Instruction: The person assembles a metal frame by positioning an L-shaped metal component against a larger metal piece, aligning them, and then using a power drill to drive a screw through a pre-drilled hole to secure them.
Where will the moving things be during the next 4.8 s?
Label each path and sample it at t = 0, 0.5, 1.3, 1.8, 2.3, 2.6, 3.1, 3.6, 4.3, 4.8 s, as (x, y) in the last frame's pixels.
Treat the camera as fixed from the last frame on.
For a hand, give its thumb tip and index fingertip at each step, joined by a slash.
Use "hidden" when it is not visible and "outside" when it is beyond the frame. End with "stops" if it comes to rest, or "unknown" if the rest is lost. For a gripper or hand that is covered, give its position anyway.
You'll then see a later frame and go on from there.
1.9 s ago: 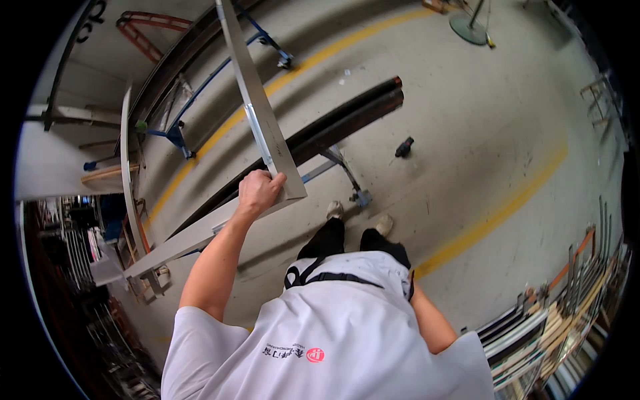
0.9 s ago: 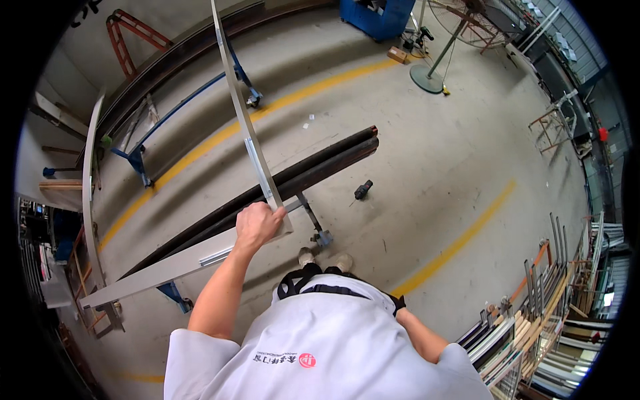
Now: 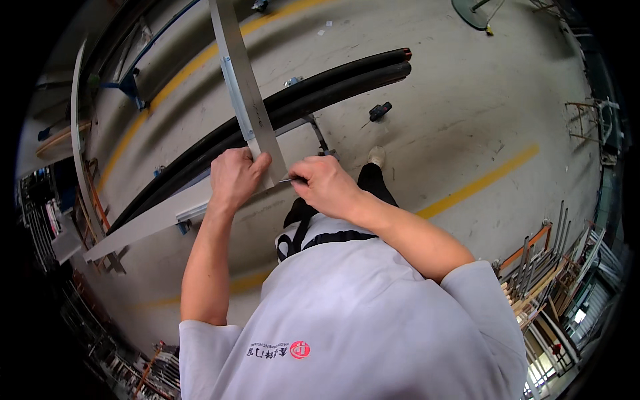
long grey metal profile with handwriting: (240, 75) (242, 77) (246, 91) (250, 97) (252, 104) (251, 103) (249, 100) (248, 98) (247, 92) (245, 90)
grey metal frame crosspiece: (165, 214) (166, 211) (166, 209) (176, 203) (178, 203) (175, 203) (173, 208) stops
left hand: (263, 156)/(251, 170) (267, 150)/(256, 165) (269, 153)/(266, 153) (266, 154)/(262, 146) (265, 152)/(262, 151) (268, 151)/(249, 167) (256, 156)/(245, 169) (254, 161)/(257, 159) (262, 152)/(246, 171) (263, 152)/(247, 167)
right hand: (297, 181)/(295, 175) (298, 178)/(294, 174) (290, 179)/(288, 181) (287, 182)/(284, 180) (285, 183)/(282, 181) (284, 181)/(286, 176) (282, 181)/(283, 176) (268, 182)/(273, 170) (281, 182)/(281, 176) (275, 177)/(286, 181)

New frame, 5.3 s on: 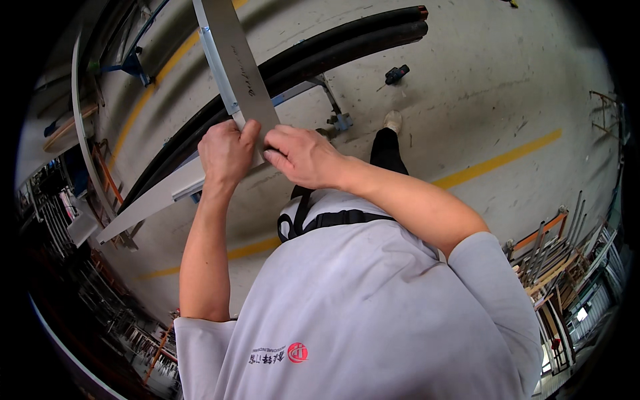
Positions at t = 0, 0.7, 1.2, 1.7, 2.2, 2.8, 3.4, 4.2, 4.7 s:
long grey metal profile with handwriting: (230, 55) (230, 56) (237, 70) (240, 73) (237, 75) (236, 71) (234, 68) (216, 45) (212, 65)
grey metal frame crosspiece: (167, 191) (164, 194) (164, 193) (165, 192) (168, 190) (166, 192) (166, 193) (168, 157) (158, 177)
left hand: (252, 122)/(239, 139) (250, 117)/(239, 141) (256, 114)/(251, 126) (257, 115)/(253, 112) (254, 115)/(251, 122) (256, 119)/(243, 132) (252, 118)/(237, 133) (230, 149)/(225, 151) (247, 150)/(234, 136)
right hand: (268, 152)/(279, 150) (268, 149)/(275, 152) (276, 149)/(279, 149) (279, 148)/(281, 148) (274, 149)/(277, 149) (272, 150)/(277, 148) (268, 153)/(274, 151) (384, 124)/(386, 123) (393, 94)/(393, 89)

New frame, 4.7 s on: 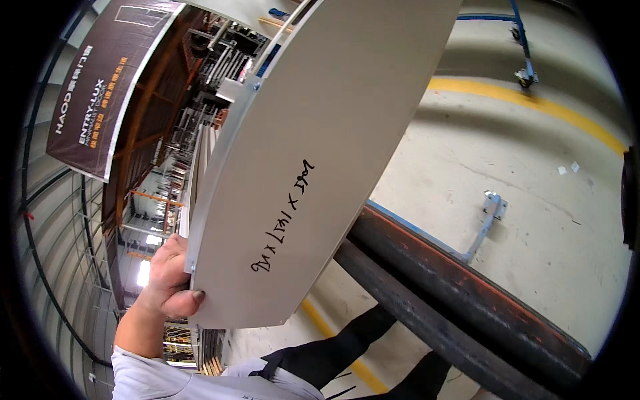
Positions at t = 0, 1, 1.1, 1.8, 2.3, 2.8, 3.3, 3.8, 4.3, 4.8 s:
long grey metal profile with handwriting: (320, 140) outside outside outside (292, 179) (290, 206) (281, 219) (288, 213) (288, 216) (280, 231)
grey metal frame crosspiece: (170, 189) (178, 180) (181, 173) (203, 153) (161, 206) stops
left hand: (202, 294)/(217, 265) (263, 306)/(261, 281) (268, 309)/(268, 278) (308, 311)/(305, 291) (242, 286)/(230, 272) (242, 276)/(234, 266) (236, 284)/(229, 269) (232, 277)/(228, 266) stops
right hand: (498, 331)/(504, 326) outside unknown

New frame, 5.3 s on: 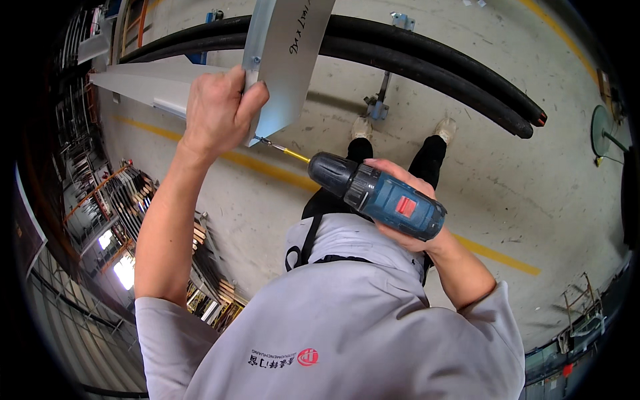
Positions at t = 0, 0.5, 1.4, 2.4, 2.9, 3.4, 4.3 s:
blue cordless drill: (382, 198) (382, 200) (380, 198) (378, 187) (376, 194) (376, 198) (281, 197)
long grey metal profile with handwriting: (288, 42) (287, 48) (283, 55) (295, 33) (292, 34) (289, 47) outside
grey metal frame crosspiece: (160, 85) (162, 87) (162, 89) (145, 89) (158, 84) (160, 87) (140, 110)
left hand: (255, 85)/(242, 90) (252, 83)/(241, 91) (256, 83)/(244, 92) (249, 91)/(229, 90) (264, 103)/(233, 110) (265, 99)/(236, 112) (290, 68)/(270, 71)
right hand: (376, 225)/(371, 162) (376, 220)/(371, 161) (374, 210)/(365, 161) (370, 218)/(363, 163) (373, 205)/(362, 155) (371, 203)/(360, 162) (294, 220)/(291, 196)

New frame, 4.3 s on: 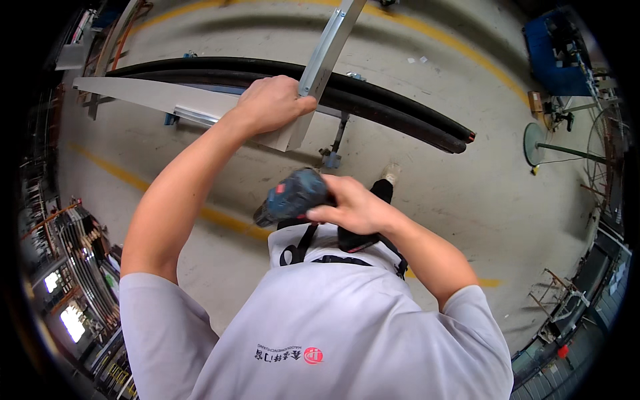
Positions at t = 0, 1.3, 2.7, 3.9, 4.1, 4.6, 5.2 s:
blue cordless drill: (298, 198) (301, 184) (301, 229) (316, 204) (325, 201) (318, 239) (307, 254)
long grey metal profile with handwriting: (330, 45) (337, 34) outside stops
grey metal frame crosspiece: (180, 103) (177, 103) (151, 101) stops
left hand: (309, 103)/(286, 105) (310, 101)/(291, 106) (262, 199)/(286, 206) (258, 186)/(281, 190) (265, 181)/(286, 185) (272, 217)/(294, 222) (283, 223)/(301, 233)
right hand: (311, 215)/(305, 199) (290, 174)/(296, 182) (408, 216)/(408, 211) (394, 233)/(392, 230) (399, 236)/(398, 234) (437, 251)/(436, 247) outside

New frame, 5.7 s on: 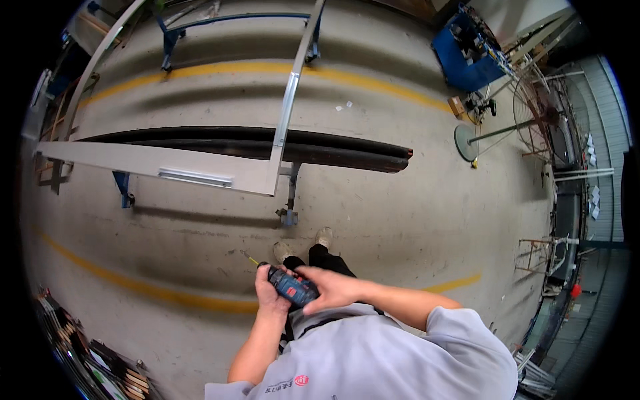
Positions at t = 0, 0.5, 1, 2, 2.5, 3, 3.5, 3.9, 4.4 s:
blue cordless drill: (291, 287) (317, 229) (337, 192) hidden hidden hidden hidden hidden hidden
long grey metal profile with handwriting: (294, 85) (294, 85) (294, 85) (294, 85) (288, 110) (285, 114) (280, 113) (281, 113) (273, 129)
grey metal frame crosspiece: (160, 163) (160, 163) (178, 202) (206, 172) (200, 164) (198, 162) (196, 164) (197, 165) (192, 161)
left hand: (266, 263)/(281, 269) (253, 209)/(258, 208) (201, 204)/(209, 179) (218, 183)/(217, 161) (219, 174)/(219, 150) (217, 173)/(218, 149) (214, 174)/(216, 150) (215, 175)/(218, 150) (195, 182)/(194, 155)
right hand: (304, 308)/(297, 266) (316, 231)/(318, 229) (337, 196)/(340, 195) (303, 165)/(293, 156) (286, 138)/(264, 136) (283, 142)/(264, 144) (281, 142)/(262, 145) (280, 147)/(253, 143) (289, 178)/(290, 137)

